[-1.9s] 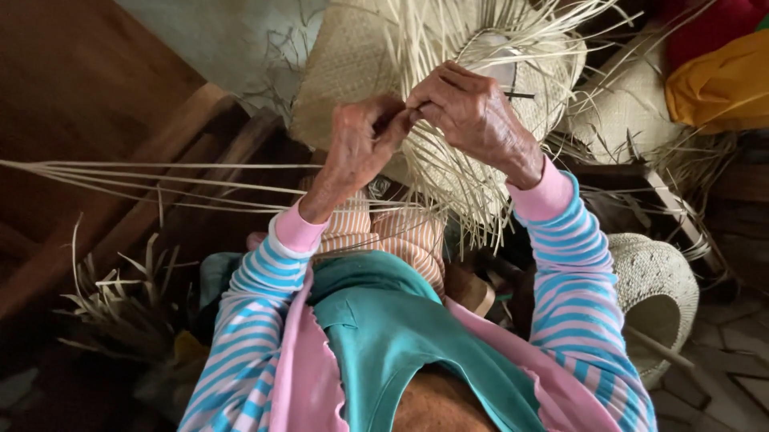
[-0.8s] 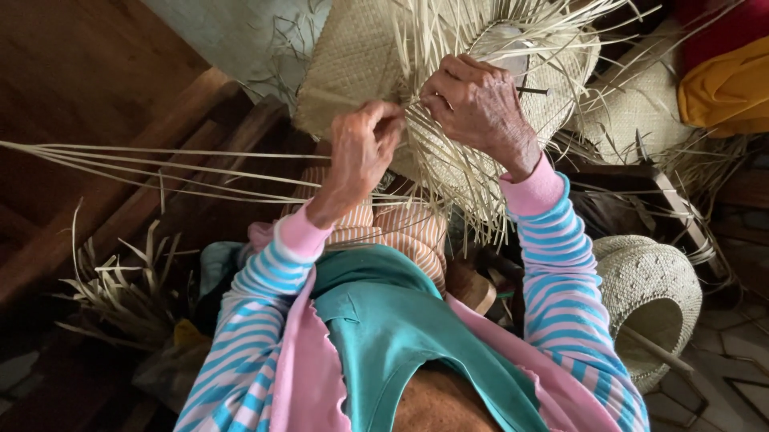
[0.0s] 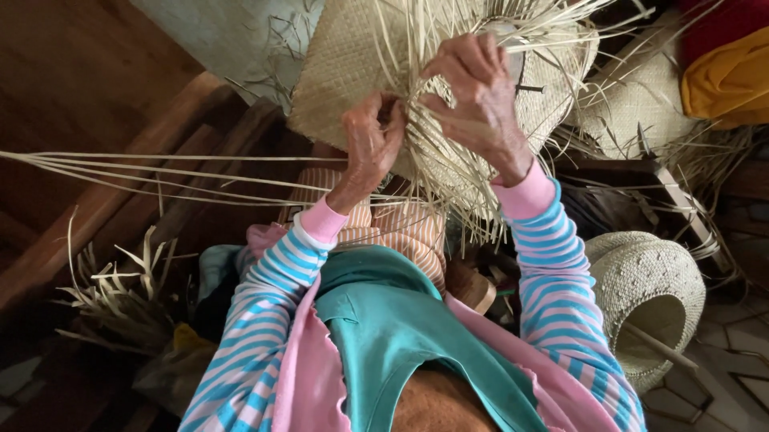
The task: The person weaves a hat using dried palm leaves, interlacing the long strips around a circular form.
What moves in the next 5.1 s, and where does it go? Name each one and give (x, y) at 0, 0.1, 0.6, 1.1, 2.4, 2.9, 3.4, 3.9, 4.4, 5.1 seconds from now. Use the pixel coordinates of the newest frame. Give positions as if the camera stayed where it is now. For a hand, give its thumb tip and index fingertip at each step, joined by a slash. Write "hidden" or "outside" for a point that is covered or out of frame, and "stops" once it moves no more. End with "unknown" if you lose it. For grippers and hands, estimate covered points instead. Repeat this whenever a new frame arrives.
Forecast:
partly woven palm hat on round wooden form: (495, 90) (494, 88) (496, 85) (491, 83) (489, 85) (491, 84) (490, 85) (480, 86) (481, 100) (489, 107)
left hand: (393, 98)/(399, 102) (392, 100)/(397, 100) (396, 92)/(398, 92) (405, 81)/(407, 102) (395, 78)/(401, 84) (403, 77)/(403, 85) (407, 71)/(399, 90) (410, 73)/(389, 91) (420, 76)/(400, 96) (425, 80)/(403, 99)
right hand: (426, 78)/(432, 76) (415, 83)/(427, 79) (396, 83)/(415, 85) (415, 87)/(412, 83) (422, 48)/(419, 48) (426, 38)/(423, 55) (441, 66)/(444, 80) (455, 100)/(444, 105) (503, 148)/(505, 158) (543, 170)/(539, 181)

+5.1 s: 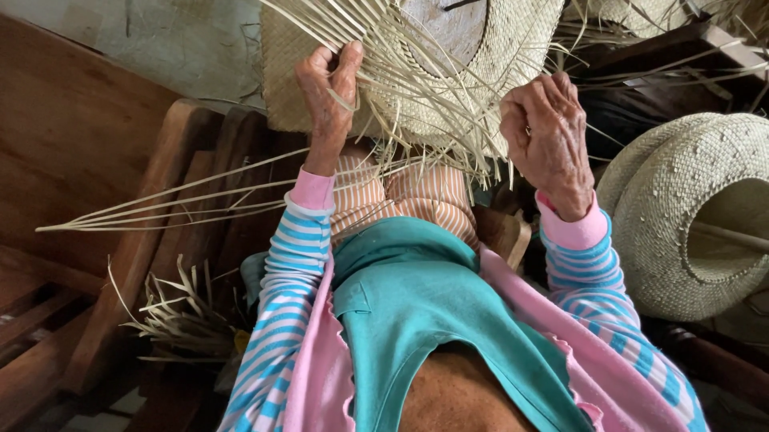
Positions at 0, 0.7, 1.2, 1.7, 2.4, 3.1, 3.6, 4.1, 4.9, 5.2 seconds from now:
partly woven palm hat on round wooden form: (430, 50) (428, 49) (435, 22) (448, 7) (429, 19) (418, 23) (404, 15) (385, 18) (367, 19) (333, 12)
left hand: (358, 45)/(344, 75) (372, 29)/(363, 56) (371, 17)/(372, 44) (372, 29)/(363, 44) (378, 91)/(377, 88) (377, 57)/(350, 33) (366, 41)/(351, 31) (355, 52)/(343, 33) (316, 84)/(314, 97) (302, 87)/(306, 111)
right hand: (511, 100)/(512, 114) (630, 103)/(623, 111) outside/(458, 39) outside/(464, 31) (447, 9)/(447, 34) (393, 115)/(385, 84) (385, 58)/(374, 61) (343, 101)/(324, 80) (368, 12)/outside (298, 72)/(279, 81)

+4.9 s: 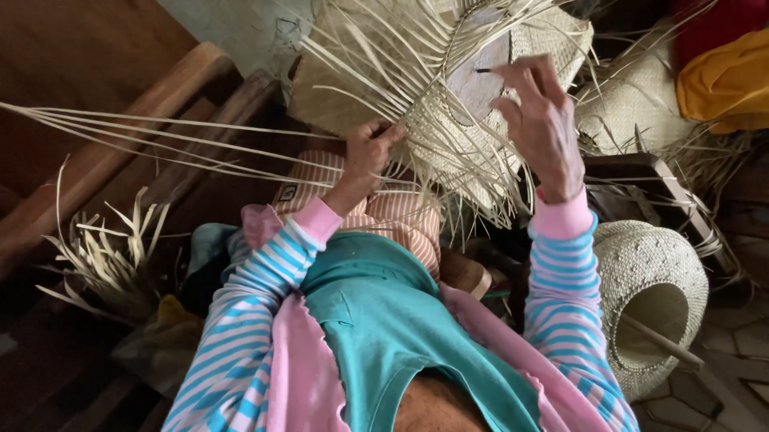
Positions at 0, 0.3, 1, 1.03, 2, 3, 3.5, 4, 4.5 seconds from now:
partly woven palm hat on round wooden form: (469, 94) (476, 85) (482, 85) (483, 85) (492, 73) stops
left hand: (403, 125)/(396, 134) (402, 125)/(394, 145) (412, 131)/(404, 133) (412, 128)/(404, 135) (409, 115)/(409, 119) (416, 109)/(414, 123) (416, 106)/(413, 124) (412, 140)/(408, 124) (417, 103)/(422, 119)
right hand: (494, 94)/(492, 76) (452, 120)/(432, 121) (398, 111)/(407, 107) (399, 106)/(408, 105) (414, 121)/(419, 113) (427, 93)/(425, 101) (441, 113)/(425, 99) (406, 107)/(412, 96) (419, 106)/(425, 86)

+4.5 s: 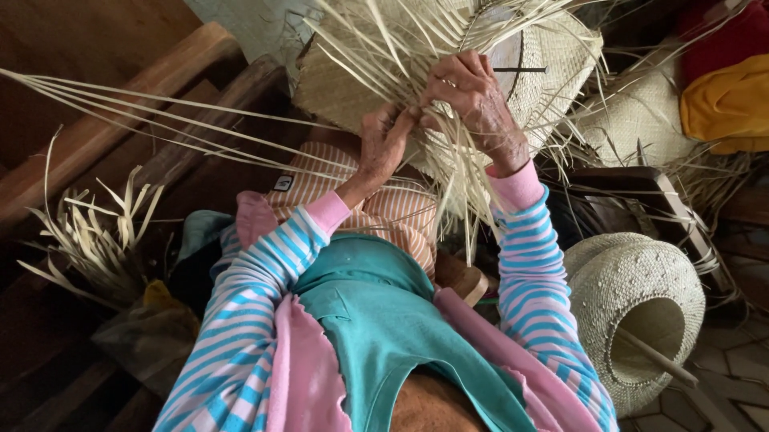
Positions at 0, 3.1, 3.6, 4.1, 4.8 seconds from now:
left hand: (415, 109)/(420, 125) (403, 109)/(418, 103) (425, 101)/(418, 87) (424, 84)/(427, 95) (437, 90)/(432, 78)
right hand: (417, 111)/(424, 93) (411, 70)/(423, 70) (438, 58)/(431, 68) (426, 86)/(433, 89) (433, 73)/(437, 67)

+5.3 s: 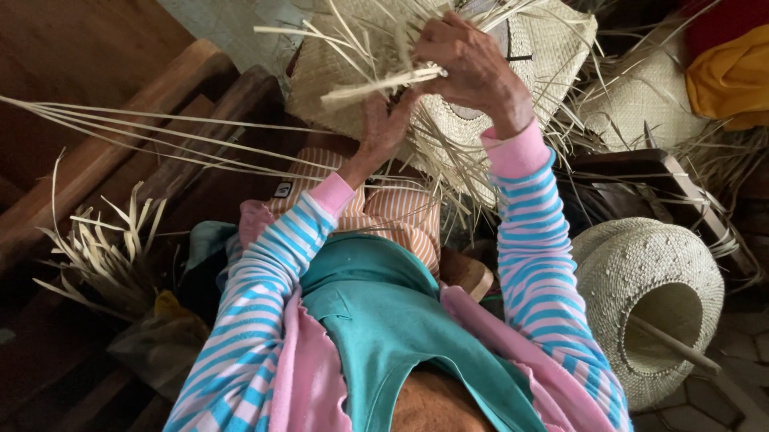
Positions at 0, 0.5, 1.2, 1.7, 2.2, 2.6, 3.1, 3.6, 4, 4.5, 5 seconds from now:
left hand: (399, 104)/(413, 88) (415, 77)/(418, 87) (420, 75)/(421, 82) (419, 75)/(420, 73) (392, 75)/(401, 57) (425, 70)/(420, 68) (423, 64)/(417, 68) (431, 63)/(430, 68) (430, 72)/(430, 81) (438, 67)/(427, 77) (421, 69)/(409, 84)
right hand: (412, 83)/(417, 67) (435, 83)/(428, 74) (419, 74)/(423, 70) (413, 65)/(425, 48) (434, 56)/(428, 61) (430, 47)/(442, 53) (424, 59)/(432, 53) (446, 80)/(441, 59) (431, 65)/(430, 68) (435, 43)/(439, 49) (434, 66)/(437, 70)

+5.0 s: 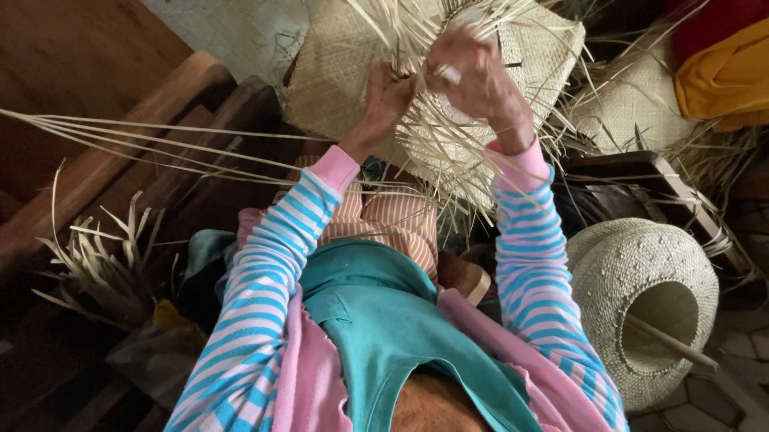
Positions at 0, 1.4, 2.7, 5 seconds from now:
left hand: (416, 77)/(405, 91) (422, 77)/(423, 83) (426, 78)/(416, 84) (414, 100)/(388, 79)
right hand: (429, 74)/(431, 77) (422, 58)/(431, 57) (422, 19)/(432, 30) (368, 164)/(363, 171)

